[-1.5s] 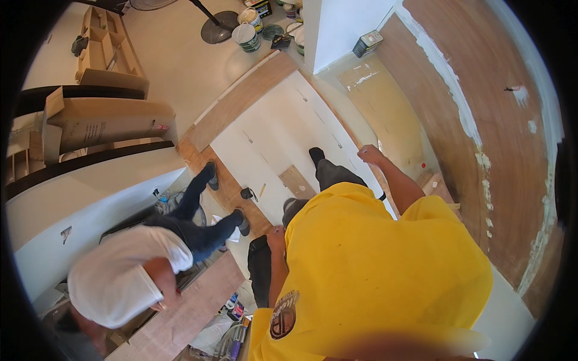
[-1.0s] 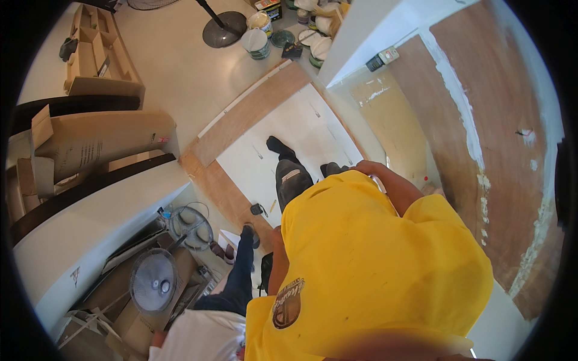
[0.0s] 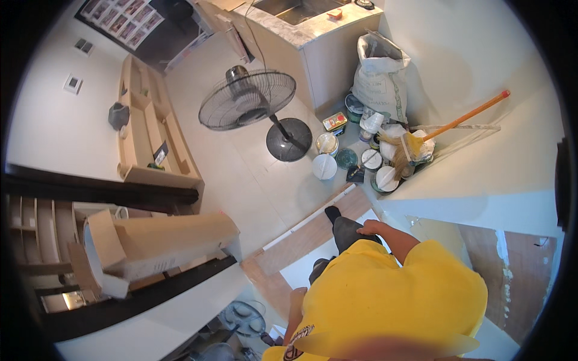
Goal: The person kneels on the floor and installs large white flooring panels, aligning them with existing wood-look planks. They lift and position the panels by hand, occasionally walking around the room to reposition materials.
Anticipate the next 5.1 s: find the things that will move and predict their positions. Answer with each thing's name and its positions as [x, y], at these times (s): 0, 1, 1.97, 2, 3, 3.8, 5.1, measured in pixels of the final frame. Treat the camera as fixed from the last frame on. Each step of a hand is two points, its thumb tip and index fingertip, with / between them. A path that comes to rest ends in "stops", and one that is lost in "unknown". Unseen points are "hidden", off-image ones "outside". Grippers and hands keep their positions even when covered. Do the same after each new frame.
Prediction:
left hand: [306, 288]/[306, 289] [288, 268]/[288, 269] [333, 284]/[333, 281] [334, 285]/[334, 283] [337, 308]/[335, 301] [373, 285]/[371, 283] [348, 328]/[347, 329]
right hand: [356, 231]/[368, 230] [374, 200]/[380, 201] [370, 180]/[377, 173] [370, 179]/[377, 173] [363, 175]/[366, 165] [351, 181]/[351, 175] [299, 311]/[295, 306]

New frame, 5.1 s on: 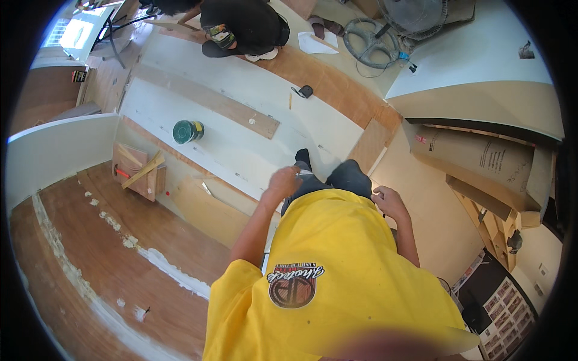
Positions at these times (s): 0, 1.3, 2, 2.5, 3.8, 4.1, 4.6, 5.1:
left hand: [302, 181]/[298, 172] [333, 75]/[321, 84] [308, 91]/[301, 99] [231, 116]/[232, 119] [169, 135]/[173, 137] [159, 140]/[163, 142] [138, 116]/[141, 118] [120, 117]/[123, 119]
right hand: [374, 197]/[377, 193] [379, 66]/[382, 71] [358, 75]/[361, 79] [300, 69]/[310, 65] [203, 75]/[218, 75] [198, 72]/[208, 72] [163, 65]/[175, 65] [147, 68]/[153, 68]

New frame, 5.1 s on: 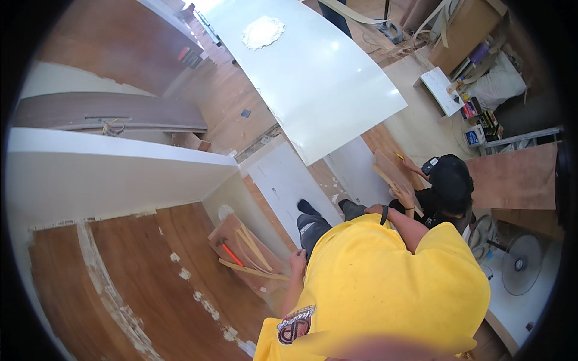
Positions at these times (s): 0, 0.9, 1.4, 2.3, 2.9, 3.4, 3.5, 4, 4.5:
left hand: [303, 249]/[303, 249] [266, 208]/[266, 208] [279, 207]/[274, 207] [316, 216]/[309, 209] [324, 216]/[316, 209] [317, 217]/[311, 216] [319, 212]/[310, 212] [317, 216]/[311, 212] [321, 211]/[325, 201]
right hand: [364, 216]/[365, 213] [338, 220]/[342, 218] [339, 224]/[347, 228] [367, 254]/[360, 259] [369, 254]/[366, 256] [368, 255]/[366, 257] [368, 250]/[367, 251] [362, 259]/[360, 263] [352, 246]/[345, 250]

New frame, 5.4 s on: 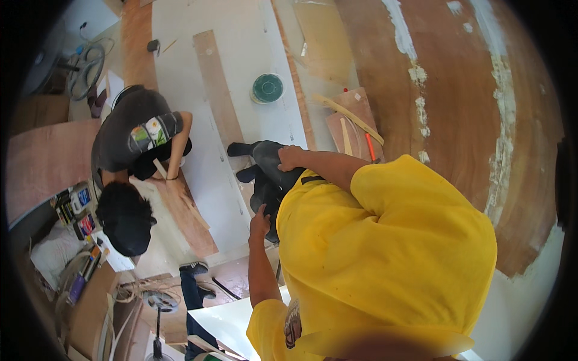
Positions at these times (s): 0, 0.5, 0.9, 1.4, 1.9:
left hand: [269, 215]/[262, 204] [257, 193]/[254, 191] [237, 139]/[232, 140] [262, 35]/[257, 36] [280, 33]/[279, 34]
right hand: [280, 168]/[285, 155] [303, 136]/[308, 130] [325, 96]/[326, 96] [329, 75]/[330, 79] [317, 39]/[326, 43]

